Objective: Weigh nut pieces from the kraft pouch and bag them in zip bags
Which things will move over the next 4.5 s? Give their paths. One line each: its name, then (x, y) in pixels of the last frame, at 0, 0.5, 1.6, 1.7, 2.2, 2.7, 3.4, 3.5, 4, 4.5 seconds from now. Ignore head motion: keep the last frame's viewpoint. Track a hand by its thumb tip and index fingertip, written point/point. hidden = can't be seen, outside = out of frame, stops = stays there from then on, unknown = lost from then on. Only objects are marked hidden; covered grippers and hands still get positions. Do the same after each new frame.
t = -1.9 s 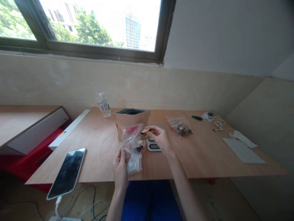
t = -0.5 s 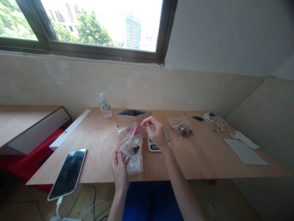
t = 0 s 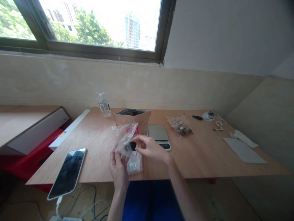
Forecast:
clear zip bag with red seal: (125, 140) (120, 137) hidden hidden (138, 151) (136, 153) (135, 153) (135, 154) (132, 157) (132, 157)
clear zip bag with red seal and white label: (182, 128) (182, 128) (182, 128) (182, 128) (182, 128) (182, 128) (184, 128) (184, 129) (187, 147) (169, 163)
dark nut piece: (133, 145) (136, 107) hidden hidden hidden hidden hidden hidden hidden hidden
left hand: (118, 149)/(119, 146) (115, 150)/(114, 143) (131, 153)/(129, 144) (130, 151)/(129, 145) (133, 149)/(132, 149) (126, 141)/(123, 138) (140, 155)/(140, 145) (140, 156)/(139, 145) (136, 150)/(138, 143) (156, 162)/(153, 171)
right hand: (136, 150)/(130, 143) (142, 110)/(137, 104) (145, 130)/(143, 133) (143, 135)/(142, 138) (138, 149)/(138, 146) (139, 150)/(137, 148) (179, 135)/(184, 129) (182, 135)/(183, 130) (193, 147)/(196, 142) (178, 145)/(180, 142)

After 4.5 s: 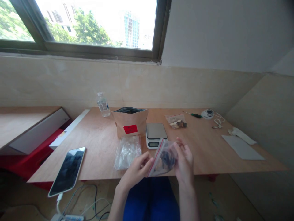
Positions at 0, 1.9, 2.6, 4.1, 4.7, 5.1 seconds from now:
clear zip bag with red seal and white label: (164, 158) (144, 147) (130, 144) stops
bunch of dark brown nut pieces: hidden hidden hidden (136, 139) (129, 102) (126, 103)
left hand: (153, 159)/(150, 168) (137, 152)/(142, 144) (127, 146)/(131, 143) (123, 145)/(130, 142) stops
right hand: (174, 142)/(177, 139) (160, 141)/(159, 141) (134, 150)/(132, 135) (137, 141)/(136, 133) (130, 104)/(128, 98) (127, 104)/(125, 98)

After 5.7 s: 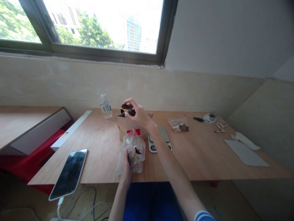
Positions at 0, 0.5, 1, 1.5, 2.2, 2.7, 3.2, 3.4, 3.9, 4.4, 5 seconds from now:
clear zip bag with red seal and white label: (135, 149) (134, 148) (134, 148) (134, 148) (137, 145) (134, 140) (132, 139) (131, 140) (132, 138) (137, 140) (127, 144)
tan-brown nut piece: hidden hidden hidden hidden hidden (148, 136) (136, 107) (135, 112) hidden hidden hidden
thin dark nut piece: hidden hidden hidden hidden (132, 153) (131, 149) (127, 149) (127, 150) (129, 150) (134, 148) (140, 108)
left hand: (126, 148)/(133, 145) (127, 148)/(133, 146) (127, 149)/(134, 147) (127, 149)/(135, 147) (136, 155)/(131, 142) (132, 151)/(132, 144) (129, 150)/(129, 145) (128, 151)/(128, 145) (127, 152)/(127, 143) (134, 153)/(130, 143) (117, 151)/(118, 147)
right hand: (126, 113)/(123, 106) (130, 111)/(128, 106) (131, 110)/(125, 108) (130, 113)/(124, 111) (138, 155)/(134, 141) (146, 137)/(146, 131) (139, 108)/(136, 101) (140, 113)/(133, 107) (149, 125)/(142, 123) (133, 146)/(133, 144) (145, 107)/(142, 104)

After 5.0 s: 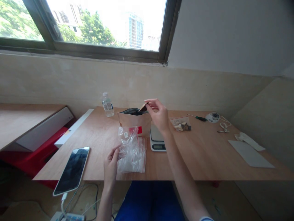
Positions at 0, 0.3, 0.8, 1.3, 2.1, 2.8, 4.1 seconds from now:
clear zip bag with red seal and white label: (129, 142) (129, 143) (136, 142) (139, 152) (135, 155) stops
clear zip bag with red seal: (181, 124) (181, 124) (181, 124) (181, 124) (182, 124) (170, 167) (154, 154)
left hand: (119, 149)/(120, 145) (120, 149)/(122, 146) (128, 150)/(129, 145) (137, 151)/(135, 147) (138, 155)/(140, 150) (159, 160)/(159, 161) (151, 150)/(151, 156)
right hand: (147, 106)/(145, 103) (141, 111)/(135, 109) (140, 133)/(143, 130) (146, 139)/(144, 140) (177, 127)/(176, 126) (173, 148)/(172, 149) (156, 153)/(152, 153)

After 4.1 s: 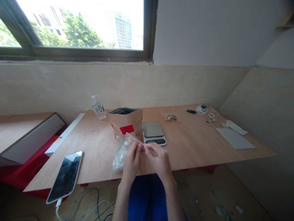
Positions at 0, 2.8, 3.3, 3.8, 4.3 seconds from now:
clear zip bag with red seal: (140, 147) (129, 138) (130, 139) (130, 138) (131, 132)
pale cream nut piece: hidden (132, 124) (119, 110) hidden hidden
long dark brown nut piece: hidden (132, 147) (132, 147) (133, 147) (131, 138)
left hand: (142, 146)/(143, 151) (123, 142)/(132, 136) (124, 141)/(131, 135) (130, 147)/(127, 136) (133, 142)/(126, 136)
right hand: (146, 147)/(142, 148) (133, 126)/(136, 120) (122, 112)/(119, 108) (135, 122)/(128, 124) (132, 138)/(131, 139)

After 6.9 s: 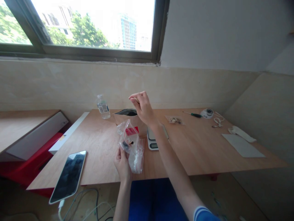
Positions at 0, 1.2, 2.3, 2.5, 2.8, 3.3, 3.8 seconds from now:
clear zip bag with red seal: (128, 136) (124, 136) (140, 136) (138, 144) (136, 153) (130, 154) (126, 155)
round dark nut piece: (126, 145) (133, 121) hidden hidden hidden hidden hidden
left hand: (123, 146)/(125, 142) (120, 147)/(119, 142) (131, 150)/(129, 141) (131, 146)/(132, 143) (129, 141)/(131, 148) (125, 139)/(119, 135) (139, 152)/(138, 144)
right hand: (132, 99)/(128, 99) (139, 121)/(135, 119) (146, 126)/(144, 129) (144, 133)/(141, 136) (144, 141)/(140, 145) (169, 125)/(168, 120) (175, 123)/(174, 123)

